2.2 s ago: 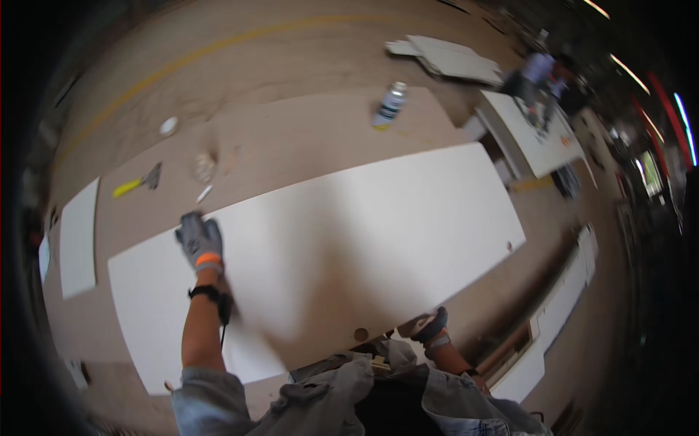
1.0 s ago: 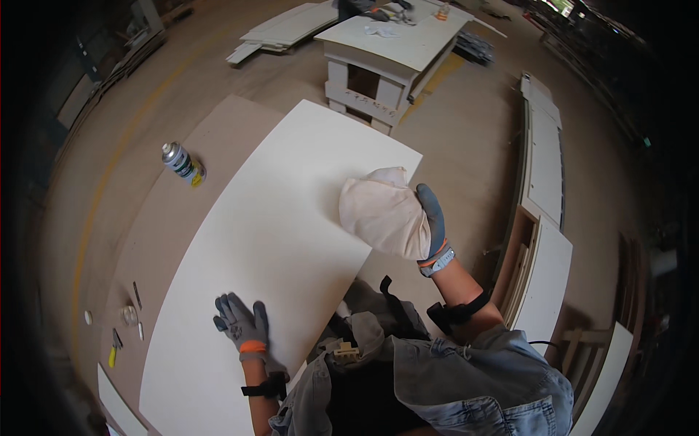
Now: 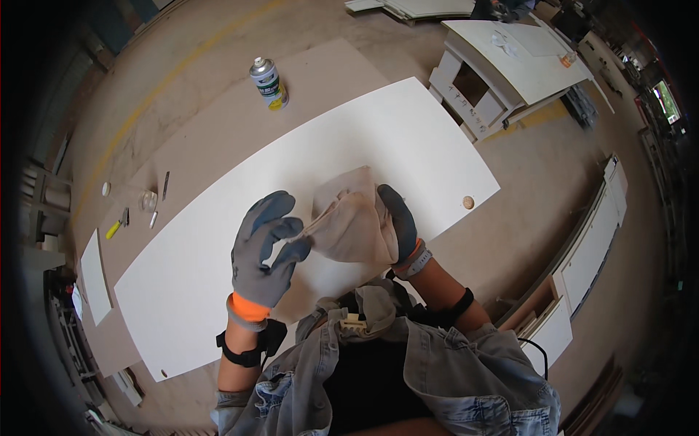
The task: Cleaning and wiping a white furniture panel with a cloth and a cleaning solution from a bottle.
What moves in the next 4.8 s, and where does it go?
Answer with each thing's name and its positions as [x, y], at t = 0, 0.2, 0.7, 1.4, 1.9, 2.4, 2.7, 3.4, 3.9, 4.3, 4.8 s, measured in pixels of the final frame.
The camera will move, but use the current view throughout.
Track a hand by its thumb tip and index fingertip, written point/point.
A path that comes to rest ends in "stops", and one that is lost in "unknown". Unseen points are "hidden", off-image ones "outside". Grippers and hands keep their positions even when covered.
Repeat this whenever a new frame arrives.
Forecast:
beige cleaning cloth: [352, 220] [343, 220] [322, 198] [275, 183] [275, 192] [285, 193] [307, 235] [312, 220] [307, 207] [286, 161] [329, 210]
left hand: [297, 245]/[292, 232] [284, 317]/[292, 305] [286, 201]/[280, 190] [174, 200]/[181, 194] [156, 197]/[165, 191] [178, 252]/[187, 242] [244, 280]/[252, 277] [266, 263]/[251, 240] [239, 247]/[241, 237] [188, 200]/[186, 193] [287, 292]/[272, 269]
right hand: [393, 186]/[350, 186] [388, 181]/[352, 174] [302, 240]/[292, 224] [351, 147]/[349, 137] [350, 127]/[346, 114] [391, 158]/[379, 152] [386, 235]/[381, 223] [368, 226]/[372, 184] [373, 198]/[364, 188] [368, 108]/[363, 104] [396, 200]/[409, 188]

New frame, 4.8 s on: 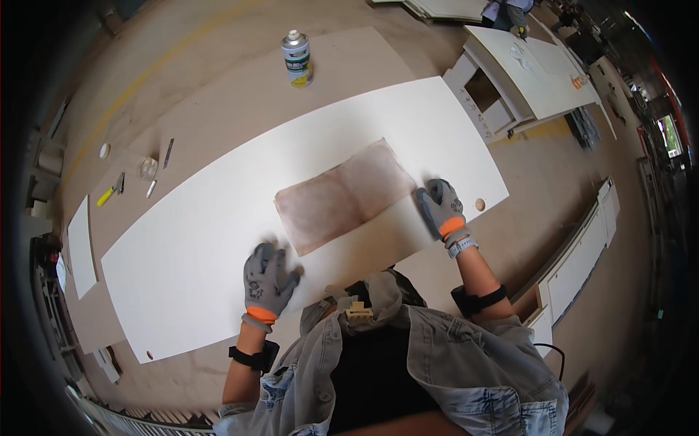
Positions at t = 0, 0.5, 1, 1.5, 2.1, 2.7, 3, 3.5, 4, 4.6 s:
beige cleaning cloth: [344, 196] [343, 195] [319, 202] [314, 209] [311, 205] [317, 212] [318, 212] [316, 210] [314, 211] [318, 206]
left hand: [296, 276]/[282, 251] [323, 263]/[309, 237] [326, 264]/[313, 241] [294, 226]/[280, 227] [285, 222]/[281, 221] [297, 206]/[281, 199] [287, 200]/[284, 199] [292, 189]/[279, 177] [293, 187]/[275, 178] [297, 218]/[288, 232]
right hand: [414, 194]/[425, 185] [395, 170]/[403, 170] [316, 239]/[314, 221] [310, 206]/[326, 194] [290, 231]/[288, 212] [332, 190]/[343, 168] [326, 185]/[331, 172] [332, 253]/[333, 210] [317, 243]/[324, 198] [329, 242]/[333, 203]

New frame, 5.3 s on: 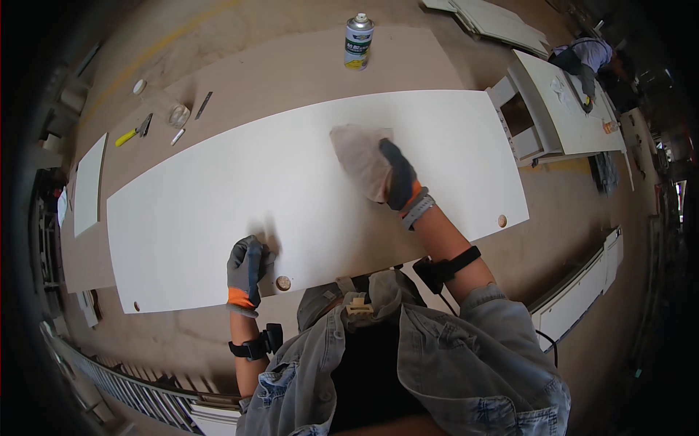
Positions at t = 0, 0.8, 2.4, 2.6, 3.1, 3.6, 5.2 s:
beige cleaning cloth: [360, 161] [471, 191] [530, 200] [467, 181] [445, 231] [462, 242] [492, 273]
clear plastic bottle with white cap: [162, 104] [162, 104] [162, 104] [162, 104] [162, 104] [201, 68] [534, 289]
left hand: [263, 234]/[266, 232] [343, 150]/[326, 125] [423, 142]/[409, 122] [249, 129]/[233, 129] [178, 108]/[152, 112] [216, 76]/[194, 59] [498, 299]/[522, 244]
right hand: [392, 145]/[373, 142] [496, 202]/[476, 178] [550, 203]/[535, 189] [488, 190]/[487, 177] [486, 246]/[463, 222] [490, 251]/[472, 224] [494, 278]/[498, 230]

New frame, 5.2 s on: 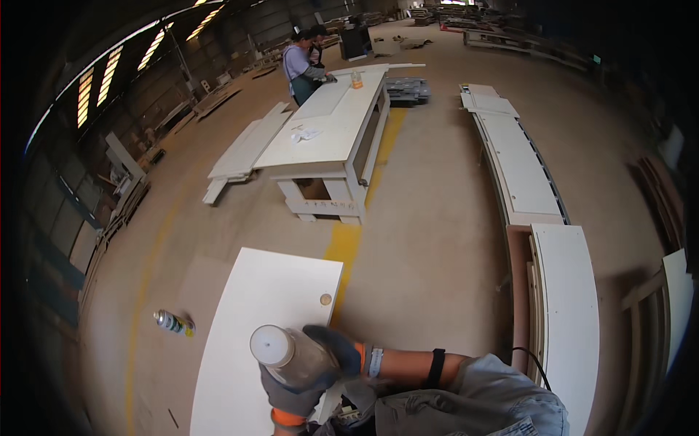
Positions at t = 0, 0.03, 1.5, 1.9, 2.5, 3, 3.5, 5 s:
beige cleaning cloth: [325, 354] [323, 347] [320, 345] [332, 334] [337, 328] [327, 328] [335, 331] [299, 322]
clear plastic bottle with white cap: [295, 358] [293, 359] [265, 391] [285, 377] [268, 382] [264, 369] [294, 361] [167, 372]
left hand: [329, 371]/[283, 335] [329, 373]/[284, 335] [292, 399]/[262, 378] [292, 393]/[281, 370] [279, 400]/[264, 374] [286, 388]/[263, 359] [315, 378]/[283, 354] [191, 373]/[183, 380]
right hand: [317, 362]/[294, 332] [320, 347]/[295, 328] [329, 316]/[304, 330] [345, 308]/[319, 315] [353, 299]/[327, 309] [333, 320]/[314, 309] [335, 334]/[323, 315] [305, 310]/[294, 314]

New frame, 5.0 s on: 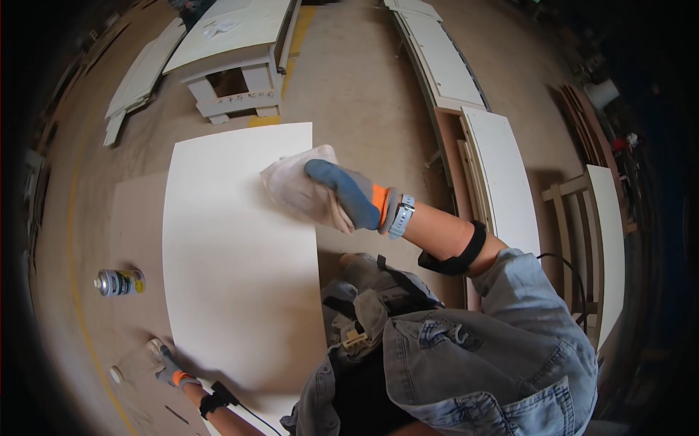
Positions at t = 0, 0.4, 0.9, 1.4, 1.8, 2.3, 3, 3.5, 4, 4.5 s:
beige cleaning cloth: [300, 187] [354, 188] [245, 141] [271, 140] [176, 155] [170, 228] [174, 281] [188, 358] [180, 337] [221, 435]
left hand: [161, 345]/[157, 360] [259, 296]/[220, 296] [272, 279]/[226, 278] [279, 282]/[230, 281] [283, 279]/[236, 284] [273, 276]/[229, 278] [276, 253]/[239, 261] [291, 423]/outside [299, 427]/outside [298, 417]/[288, 435]
right hand: [309, 166]/[290, 180] [366, 158]/[338, 168] [239, 154]/[252, 125] [266, 162]/[253, 141] [180, 171]/[180, 143] [178, 227]/[169, 222] [185, 279]/[166, 273] [206, 367]/[180, 351] [198, 350]/[170, 332] outside/[217, 435]

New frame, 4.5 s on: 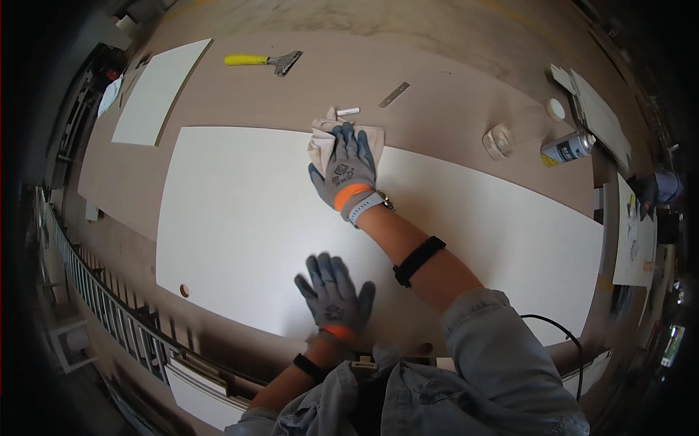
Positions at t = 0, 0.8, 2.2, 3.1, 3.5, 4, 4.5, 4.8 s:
beige cleaning cloth: [336, 144] [380, 145] [172, 205] [192, 128] [180, 179] [166, 277] [168, 270] [170, 209]
left hand: [368, 288]/[333, 260] [170, 239]/[171, 249] [185, 258]/[195, 261] [182, 249]/[193, 258] [186, 268]/[196, 271] [207, 287]/[204, 275] [201, 289]/[201, 277] [165, 279]/[190, 268]
right hand: [313, 168]/[332, 134] [351, 161]/[384, 136] [173, 225]/[169, 199] [185, 157]/[192, 132] [183, 197]/[177, 179] [178, 288]/[163, 273] [173, 285]/[165, 265] [174, 229]/[172, 213]

